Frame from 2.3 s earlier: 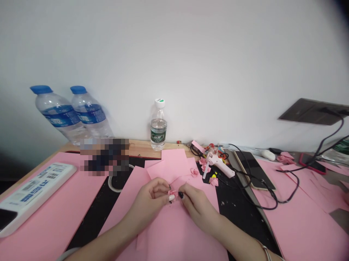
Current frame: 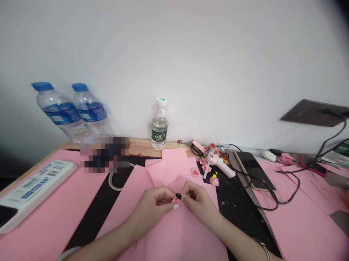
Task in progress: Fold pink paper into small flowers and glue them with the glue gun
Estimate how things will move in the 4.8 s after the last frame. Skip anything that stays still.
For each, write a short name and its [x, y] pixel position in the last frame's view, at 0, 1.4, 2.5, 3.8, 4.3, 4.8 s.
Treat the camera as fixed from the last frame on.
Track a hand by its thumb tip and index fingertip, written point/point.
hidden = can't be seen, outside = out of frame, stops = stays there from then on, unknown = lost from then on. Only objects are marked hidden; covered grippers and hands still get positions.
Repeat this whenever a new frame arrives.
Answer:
small pink paper flower: [176, 200] [174, 195] [174, 191] [173, 194] [174, 195] [174, 192]
left hand: [178, 204]/[177, 204] [178, 198]/[177, 195] [178, 194]/[175, 190] [176, 196]/[175, 193] [178, 195]/[174, 188] [179, 194]/[177, 190]
right hand: [177, 193]/[186, 200] [183, 195]/[174, 192] [183, 193]/[181, 198] [186, 194]/[182, 201] [186, 194]/[181, 201] [183, 196]/[181, 200]

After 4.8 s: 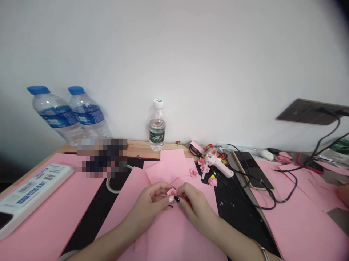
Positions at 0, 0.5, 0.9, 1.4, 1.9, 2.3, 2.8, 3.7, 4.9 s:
small pink paper flower: [172, 193] [173, 194] [174, 193] [173, 193] [173, 193] [174, 196] [173, 195] [174, 197] [175, 202]
left hand: [176, 195]/[174, 191] [180, 197]/[176, 192] [180, 196]/[177, 193] [179, 196]/[177, 193] [178, 196]/[176, 193] [180, 199]/[177, 194] [181, 199]/[177, 195] [182, 201]/[177, 196] [180, 204]/[179, 207]
right hand: [181, 197]/[179, 201] [180, 192]/[181, 196] [178, 189]/[182, 197] [177, 188]/[182, 194] [176, 188]/[182, 194] [177, 189]/[182, 196] [178, 189]/[183, 198] [178, 192]/[184, 199] [174, 195]/[183, 200]

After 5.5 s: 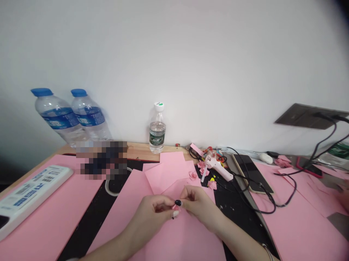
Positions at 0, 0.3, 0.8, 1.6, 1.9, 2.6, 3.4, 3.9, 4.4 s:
small pink paper flower: [176, 207] [176, 208] [174, 202] [175, 203] [175, 204] [175, 204] [175, 203] [173, 196] [174, 203]
left hand: [179, 212]/[179, 214] [180, 213]/[178, 217] [180, 206]/[170, 200] [179, 205]/[174, 200] [180, 207]/[174, 202] [179, 208]/[175, 203] [179, 207]/[175, 201] [176, 197]/[172, 194] [176, 206]/[178, 204]
right hand: [173, 201]/[184, 203] [175, 201]/[184, 203] [176, 197]/[179, 199] [178, 199]/[178, 198] [182, 201]/[177, 203] [182, 201]/[177, 204] [181, 200]/[178, 205] [180, 199]/[176, 198] [177, 199]/[181, 204]

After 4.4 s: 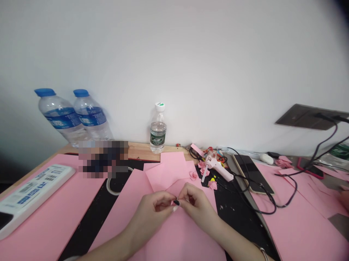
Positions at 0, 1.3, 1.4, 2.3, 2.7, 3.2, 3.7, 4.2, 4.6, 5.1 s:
small pink paper flower: [174, 203] [175, 203] [175, 200] [172, 202] [173, 201] [174, 203] [175, 205] [176, 207] [176, 206] [171, 195]
left hand: [176, 205]/[178, 203] [177, 206]/[179, 203] [177, 202]/[178, 198] [178, 205]/[176, 201] [178, 206]/[177, 201] [178, 207]/[176, 204] [179, 209]/[178, 205] [179, 211]/[178, 206] [179, 210]/[177, 206] [175, 199]/[174, 194]
right hand: [177, 199]/[181, 204] [176, 196]/[185, 201] [177, 194]/[185, 200] [175, 199]/[180, 203] [177, 197]/[181, 204] [176, 196]/[184, 204] [174, 197]/[185, 203] [176, 200]/[185, 203] [176, 202]/[184, 203] [184, 183]/[186, 189]

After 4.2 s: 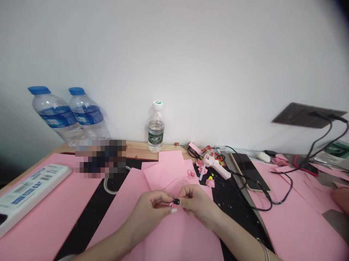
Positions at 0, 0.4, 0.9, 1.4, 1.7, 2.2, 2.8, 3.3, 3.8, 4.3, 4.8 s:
small pink paper flower: [173, 205] [173, 204] [169, 193] [170, 195] [168, 198] [171, 192] [171, 192] [172, 194] [176, 193] [213, 168] [210, 174]
left hand: [176, 209]/[176, 205] [176, 208]/[174, 204] [173, 197]/[172, 193] [174, 195]/[170, 191] [171, 190]/[171, 190] [164, 183]/[171, 181] [167, 186]/[173, 182] [167, 188]/[174, 182] [167, 188]/[173, 183] [159, 181]/[164, 181] [155, 181]/[161, 181]
right hand: [173, 198]/[183, 201] [173, 200]/[182, 201] [181, 181]/[184, 188] [175, 193]/[177, 197] [179, 189]/[180, 195] [179, 198]/[174, 195] [181, 200]/[173, 195] [182, 201]/[174, 195] [184, 199]/[179, 197] [218, 168]/[216, 165] [215, 172]/[211, 174]

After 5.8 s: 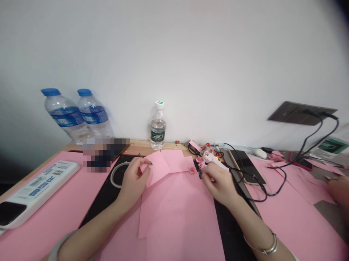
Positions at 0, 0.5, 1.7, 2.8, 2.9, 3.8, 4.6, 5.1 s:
small pink paper square: [156, 167] [154, 167] [175, 193] [175, 193] [175, 194] [175, 193] [175, 190] [174, 187]
left hand: [148, 167]/[151, 165] [147, 164]/[148, 158] [175, 189]/[178, 198] [171, 190]/[176, 188] [171, 192]/[175, 195] [168, 187]/[172, 194] [165, 178]/[161, 191] [164, 174]/[167, 182]
right hand: [203, 173]/[200, 178] [179, 209]/[181, 186] [185, 183]/[181, 181] [180, 186]/[182, 183] [179, 188]/[181, 187] [183, 186]/[180, 193] [193, 177]/[191, 193] [186, 183]/[185, 194]

